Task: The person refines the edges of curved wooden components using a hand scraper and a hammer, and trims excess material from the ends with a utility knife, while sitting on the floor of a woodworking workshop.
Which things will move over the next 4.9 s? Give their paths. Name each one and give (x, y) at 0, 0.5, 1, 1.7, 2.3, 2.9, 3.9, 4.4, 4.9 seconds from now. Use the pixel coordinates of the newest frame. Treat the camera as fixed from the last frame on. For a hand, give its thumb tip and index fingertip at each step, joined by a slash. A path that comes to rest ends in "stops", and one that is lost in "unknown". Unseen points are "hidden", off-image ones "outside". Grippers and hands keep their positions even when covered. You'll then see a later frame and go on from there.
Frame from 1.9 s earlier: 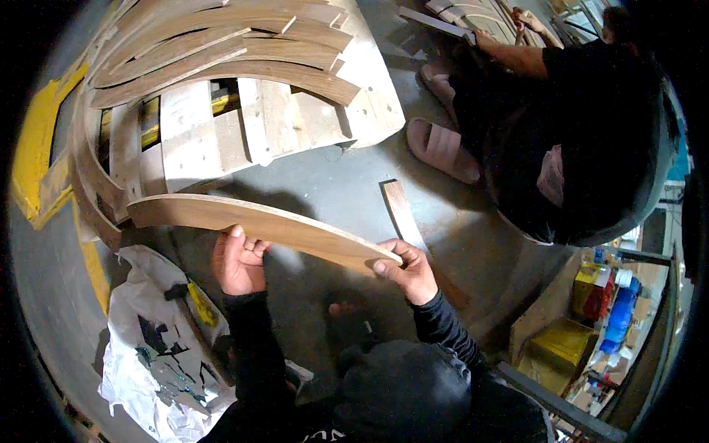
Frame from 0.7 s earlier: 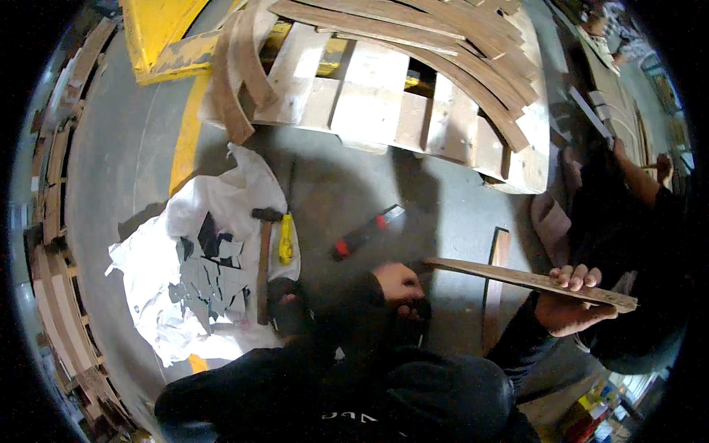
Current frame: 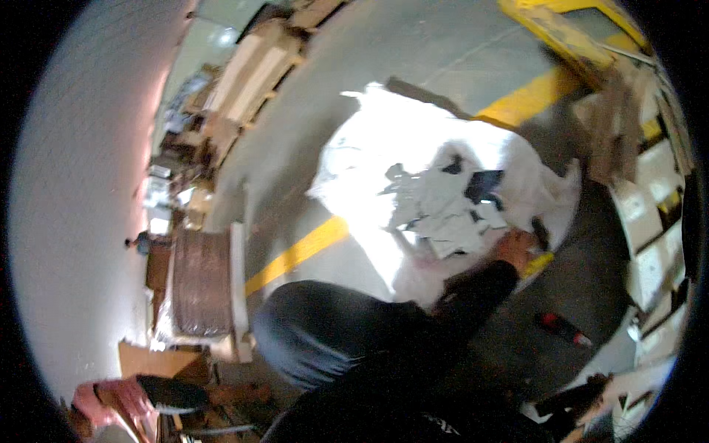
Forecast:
curved wooden strip: (631, 383) (614, 312) (579, 327) (581, 326) (582, 323) (577, 350) (576, 363) (584, 374) (590, 369)
wooden-handled hammer: (518, 244) (547, 265) (626, 297) (637, 305) (636, 301) (622, 282) (620, 342) (620, 340) (637, 298)
left hand: (525, 254)/(524, 236) (541, 265)/(537, 267) (613, 282)/(610, 281) (616, 291)/(631, 273) (616, 289)/(627, 271) (602, 274)/(607, 265) (590, 317)/(614, 323) (586, 322)/(613, 323) (615, 283)/(630, 261)
right hand: (607, 378)/(605, 370) (582, 351)/(582, 345) (553, 368)/(551, 364) (559, 363)/(555, 361) (559, 362)/(558, 357) (566, 383)/(555, 359) (570, 379)/(564, 364) (581, 392)/(580, 375) (585, 393)/(582, 379)

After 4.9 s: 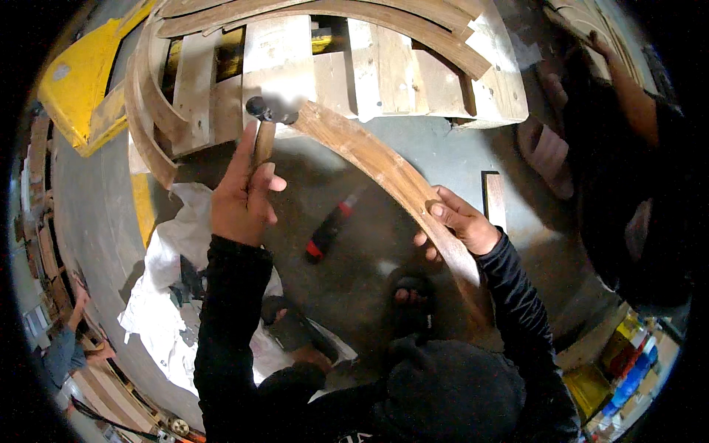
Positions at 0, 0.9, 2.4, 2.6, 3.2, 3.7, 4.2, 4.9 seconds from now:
curved wooden strip: (405, 188) (406, 168) (397, 189) stops
wooden-handled hammer: (264, 147) (307, 137) (275, 154) (282, 149) (275, 141) (294, 147) (284, 145) (337, 179)
left hand: (267, 165)/(254, 129) (320, 162)/(305, 119) (281, 161)/(271, 137) (285, 160)/(280, 136) (280, 162)/(262, 125) (296, 167)/(284, 128) (292, 171)/(275, 129) (327, 205)/(347, 169)
right hand: (435, 203)/(419, 197) (448, 199)/(442, 189) (425, 207)/(414, 206) stops

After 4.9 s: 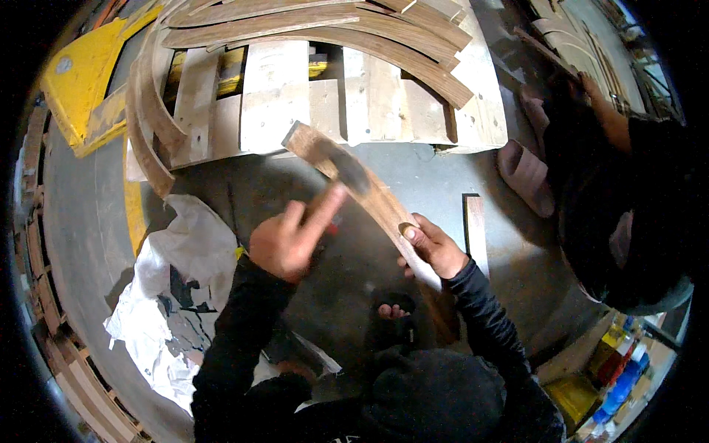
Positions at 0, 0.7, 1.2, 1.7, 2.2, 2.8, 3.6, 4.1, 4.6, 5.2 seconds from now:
curved wooden strip: (387, 210) (383, 208) (381, 207) (383, 209) (380, 207) (380, 208) (381, 209) (381, 209) (381, 211) (356, 193)
wooden-handled hammer: (327, 199) (274, 163) (278, 163) (289, 161) (278, 165) (277, 167) (294, 164) (282, 160) (296, 162) (305, 212)
left hand: (316, 223)/(337, 190) (280, 189)/(269, 149) (280, 190)/(270, 150) (292, 188)/(282, 150) (283, 190)/(269, 151) (282, 187)/(267, 151) (296, 191)/(289, 149) (289, 191)/(281, 149) (293, 187)/(289, 148) (344, 205)/(319, 203)
right hand: (410, 227)/(399, 226) (407, 226)/(396, 226) (404, 229)/(394, 226) (404, 230)/(395, 225) (403, 229)/(393, 224) (403, 228)/(392, 225) (403, 228)/(392, 224) (404, 229)/(394, 228) (397, 234)/(391, 223) (373, 247)/(367, 222)

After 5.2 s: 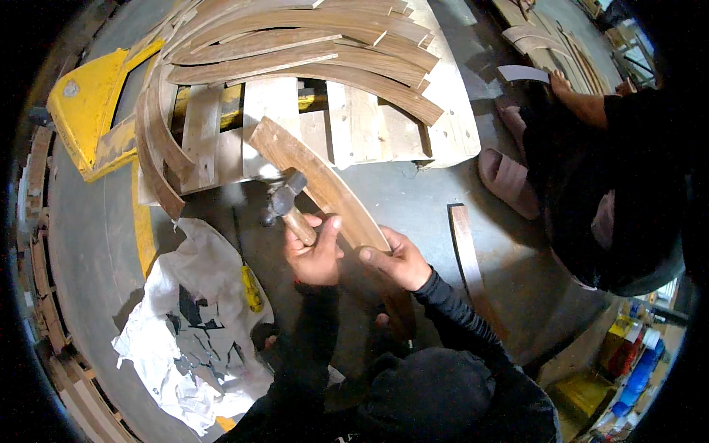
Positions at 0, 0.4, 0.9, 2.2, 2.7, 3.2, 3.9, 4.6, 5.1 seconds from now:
curved wooden strip: (343, 207) (336, 208) (332, 198) (316, 192) (311, 192) (311, 191) (323, 211) (328, 211) (332, 209)
wooden-handled hammer: (300, 226) (282, 221) (312, 249) (274, 246) (312, 234) (320, 227) (269, 222) (296, 229) (304, 229)
left hand: (333, 218)/(312, 218) (316, 210)/(296, 214) (342, 246)/(327, 243) (297, 232)/(292, 234) (323, 240)/(305, 212) (327, 235)/(312, 207) (273, 221)/(281, 215) (299, 231)/(302, 223) (307, 241)/(299, 205)
right hand: (361, 253)/(356, 233) (372, 274)/(367, 232) (370, 278)/(372, 232) (375, 275)/(386, 238) (364, 253)/(372, 221) (370, 254)/(375, 219) (364, 240)/(349, 240) (367, 237)/(357, 238) (368, 235)/(358, 235)

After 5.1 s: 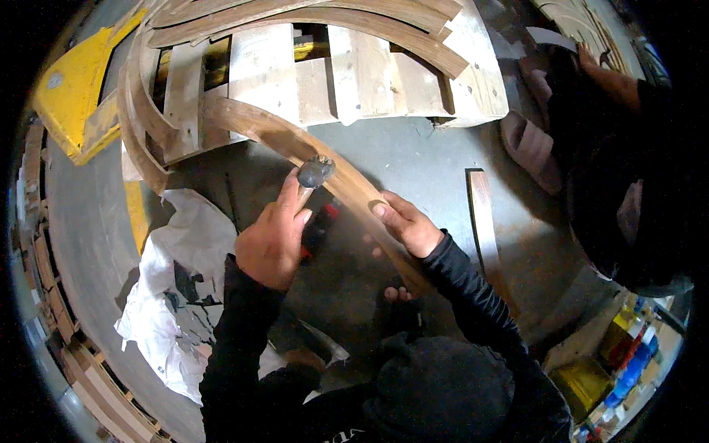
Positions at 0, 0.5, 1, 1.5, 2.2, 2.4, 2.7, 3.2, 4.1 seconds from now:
wooden-handled hammer: (300, 199) (324, 225) (287, 198) (299, 200) (299, 197) (294, 196) (297, 194) (286, 198) (308, 206)
left hand: (304, 213)/(293, 171) (314, 235)/(335, 202) (293, 213)/(283, 167) (296, 219)/(291, 173) (294, 215)/(291, 172) (291, 221)/(284, 172) (289, 217)/(284, 170) (293, 212)/(281, 167) (301, 226)/(297, 178)

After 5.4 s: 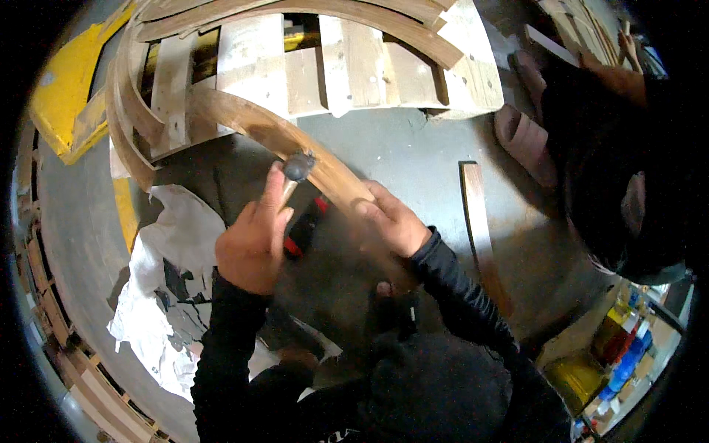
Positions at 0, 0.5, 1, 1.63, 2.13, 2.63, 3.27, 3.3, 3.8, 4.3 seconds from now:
curved wooden strip: (321, 168) (324, 170) (324, 170) (317, 166) (329, 163) (335, 156) (359, 168) (357, 168) (352, 172) (347, 174)
wooden-handled hammer: (286, 194) (278, 203) (259, 195) (290, 194) (228, 195) (272, 205) (262, 209) stops
red and black utility knife: (306, 225) (306, 225) (306, 225) (306, 225) (306, 225) (306, 225) (353, 222) (357, 225) (317, 206) (316, 209)
left hand: (283, 214)/(275, 168) (285, 216)/(274, 166) (265, 214)/(249, 169) (285, 218)/(280, 179) (241, 203)/(219, 181) (301, 221)/(292, 202) (342, 238)/(335, 195) (348, 245)/(346, 202) (317, 230)/(301, 195) (321, 227)/(302, 203)
right hand: (360, 208)/(353, 193) (360, 207)/(353, 192) (363, 206)/(356, 194) (360, 207)/(355, 193) (372, 210)/(366, 198) (372, 218)/(371, 197) (403, 245)/(384, 203) (401, 244)/(383, 203) (394, 247)/(382, 207) (389, 242)/(377, 213)

